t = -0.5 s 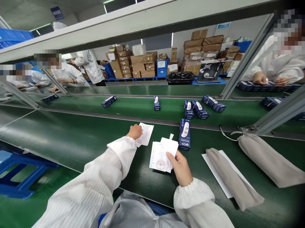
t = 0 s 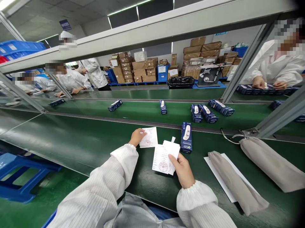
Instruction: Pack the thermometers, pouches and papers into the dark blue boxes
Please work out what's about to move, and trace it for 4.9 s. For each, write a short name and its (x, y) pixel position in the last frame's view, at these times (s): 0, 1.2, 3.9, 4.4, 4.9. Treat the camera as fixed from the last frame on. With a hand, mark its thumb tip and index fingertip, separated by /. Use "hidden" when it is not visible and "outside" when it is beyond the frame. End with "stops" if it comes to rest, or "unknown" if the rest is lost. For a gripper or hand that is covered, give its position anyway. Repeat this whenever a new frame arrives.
stack of stamped white cards: (165, 158) (100, 157) hidden (44, 93) (53, 102)
thin white paper strip: (173, 139) (173, 139) (159, 138) hidden hidden
left hand: (146, 133)/(144, 133) (103, 160)/(105, 156) unknown
right hand: (170, 155)/(168, 149) (108, 159)/(108, 159) (143, 126)/(147, 127) unknown

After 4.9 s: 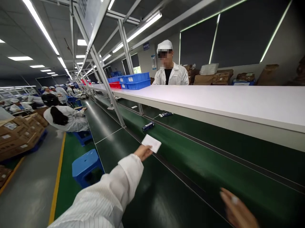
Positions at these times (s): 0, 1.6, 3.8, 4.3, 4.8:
stack of stamped white cards: (151, 143) (127, 112) hidden hidden hidden
left hand: (151, 143)/(152, 142) (126, 111)/(127, 112) unknown

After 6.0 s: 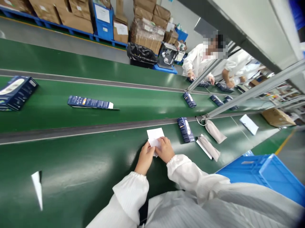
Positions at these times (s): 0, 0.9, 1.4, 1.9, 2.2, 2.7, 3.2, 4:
dark blue thermometer box: (185, 130) (185, 130) (185, 130) (168, 106) (161, 96) stops
white leaflet with stamped card: (155, 137) (137, 154) (125, 163) stops
grey drawstring pouch with white leaflet: (208, 148) (208, 148) (208, 148) (208, 148) (208, 148) (202, 143) (206, 143) (195, 147)
left hand: (156, 146)/(156, 140) (137, 158)/(127, 151) (112, 171)/(106, 165) (115, 171)/(108, 166) (139, 159)/(132, 153) (209, 152)/(199, 146) (211, 142)/(209, 140) (199, 144)/(191, 136)
right hand: (157, 147)/(157, 140) (165, 161)/(163, 155) (193, 140)/(194, 133) (182, 120)/(184, 115) (172, 124)/(173, 115) (208, 145)/(207, 138) (210, 143)/(206, 137) (199, 141)/(194, 131)

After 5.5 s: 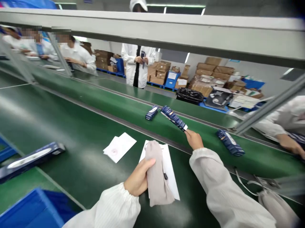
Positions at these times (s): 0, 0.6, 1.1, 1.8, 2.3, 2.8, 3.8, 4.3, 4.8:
dark blue thermometer box: (174, 118) (108, 141) stops
dark blue thermometer box: (31, 161) (31, 161) (31, 161) (43, 157) (116, 198) (137, 185) (168, 190) (162, 189) (161, 196)
grey drawstring pouch with white leaflet: (159, 173) (110, 184) (117, 193) (117, 189) (179, 194) (172, 197) (197, 173) (177, 203) (163, 199)
left hand: (156, 160)/(160, 158) (113, 169)/(121, 160) (120, 177)/(129, 161) (12, 176)/(20, 159) (106, 184)/(123, 171) (142, 195)/(131, 165) (173, 198)/(168, 172) (172, 190)/(169, 165) (159, 200)/(157, 171)
right hand: (186, 133)/(182, 132) (136, 144)/(134, 140) (126, 197)/(128, 170) (123, 186)/(129, 177) (178, 186)/(179, 177) (170, 193)/(171, 179) (180, 178)/(188, 169) (180, 180)/(175, 170) (181, 184)/(167, 170)

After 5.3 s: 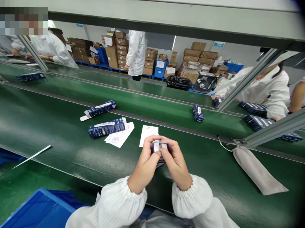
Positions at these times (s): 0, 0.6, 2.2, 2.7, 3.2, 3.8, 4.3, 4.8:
dark blue thermometer box: (160, 151) (161, 153) (202, 119) stops
white leaflet with stamped card: (149, 134) (149, 134) (147, 148) (140, 153) (138, 150) (148, 150) (157, 155) (160, 156)
grey drawstring pouch: (257, 170) (257, 170) (257, 170) (224, 158) (213, 153) (215, 153) stops
grey drawstring pouch: hidden hidden (202, 154) (202, 154) (202, 154) (202, 154) (202, 154) (202, 143)
left hand: (158, 149)/(162, 139) (157, 159)/(161, 157) (147, 148)/(147, 144) (139, 154)/(141, 147) (137, 152)/(139, 145) (149, 152)/(151, 143) (153, 145)/(159, 144) (159, 148)/(158, 145)
right hand: (165, 149)/(162, 140) (167, 160)/(164, 155) unknown

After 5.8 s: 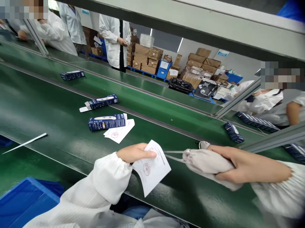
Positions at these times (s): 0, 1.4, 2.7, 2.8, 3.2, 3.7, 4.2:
dark blue thermometer box: (107, 122) (107, 122) (161, 139) (162, 139) (160, 139) (162, 137) (167, 135)
white leaflet with stamped card: (152, 167) (138, 145) (191, 120) (190, 116) (166, 127) hidden hidden
grey drawstring pouch: (210, 165) (141, 133) (210, 105) (208, 105) (174, 122) (166, 135) hidden
left hand: (159, 156)/(162, 161) (138, 132)/(141, 123) (165, 144)/(160, 130) (166, 146)/(162, 131) (168, 140)/(166, 127) (165, 140)/(163, 127) (166, 138)/(167, 127)
right hand: (212, 155)/(211, 144) (139, 144)/(141, 142) (187, 120)/(189, 113) (189, 117)/(188, 113) (166, 134)/(170, 125) (172, 132)/(165, 130) (171, 135)/(170, 127)

